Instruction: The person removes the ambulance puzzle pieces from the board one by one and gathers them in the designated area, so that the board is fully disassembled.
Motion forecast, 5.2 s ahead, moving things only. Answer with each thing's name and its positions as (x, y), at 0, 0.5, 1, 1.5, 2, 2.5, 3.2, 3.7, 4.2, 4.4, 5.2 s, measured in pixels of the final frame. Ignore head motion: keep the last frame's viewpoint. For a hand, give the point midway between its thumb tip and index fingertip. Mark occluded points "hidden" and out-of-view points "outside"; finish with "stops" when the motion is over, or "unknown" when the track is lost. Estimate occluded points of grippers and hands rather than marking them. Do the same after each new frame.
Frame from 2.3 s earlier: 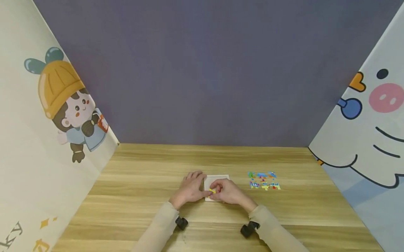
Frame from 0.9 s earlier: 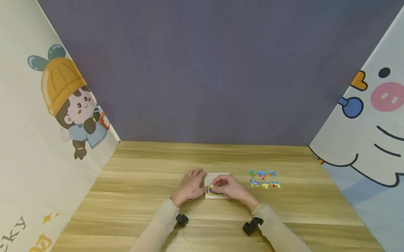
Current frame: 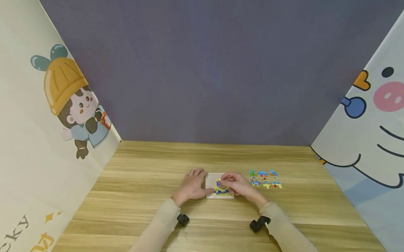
yellow and blue corner puzzle piece: (220, 184) (229, 182) (239, 184) (251, 190) (259, 193) (259, 194) (258, 193) hidden hidden hidden hidden
right hand: (222, 183) (231, 181) (242, 184) (254, 189) (262, 193) (262, 194) (260, 191) (244, 189) (226, 188) (223, 190) (223, 193)

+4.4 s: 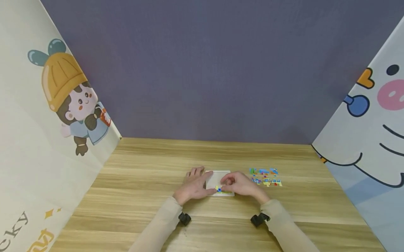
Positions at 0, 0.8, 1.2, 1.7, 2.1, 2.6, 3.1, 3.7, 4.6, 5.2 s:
yellow edge puzzle piece with blue wheel: (219, 190) (219, 189) (219, 189) (219, 189) (219, 189) (219, 188) (219, 188) (223, 187) (236, 186) (247, 187)
right hand: (223, 188) (223, 191) (223, 191) (223, 191) (223, 191) (223, 190) (223, 187) (228, 186) (241, 185) (252, 185)

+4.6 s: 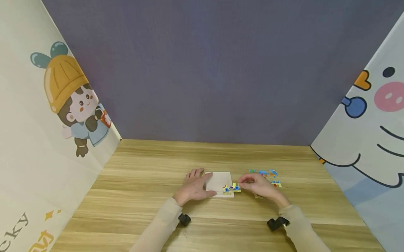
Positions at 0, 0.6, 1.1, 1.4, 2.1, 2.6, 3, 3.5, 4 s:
yellow edge puzzle piece with blue wheel: (236, 187) (247, 188) (256, 188) (262, 187) (274, 190) (270, 194) stops
right hand: (241, 186) (252, 186) (262, 186) (268, 187) (280, 190) (277, 193) (275, 194) stops

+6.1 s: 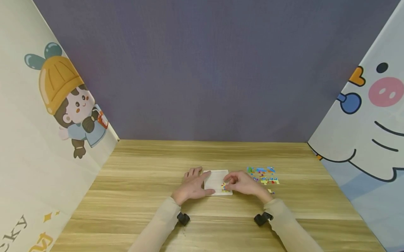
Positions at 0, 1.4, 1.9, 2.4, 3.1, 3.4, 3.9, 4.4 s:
yellow corner puzzle piece with blue wheel and red spot: (225, 188) (225, 186) (225, 187) (226, 187) (229, 187) (234, 188) (242, 187) (253, 187)
right hand: (226, 186) (225, 188) (227, 185) (228, 185) (232, 183) (237, 184) (245, 183) (255, 182)

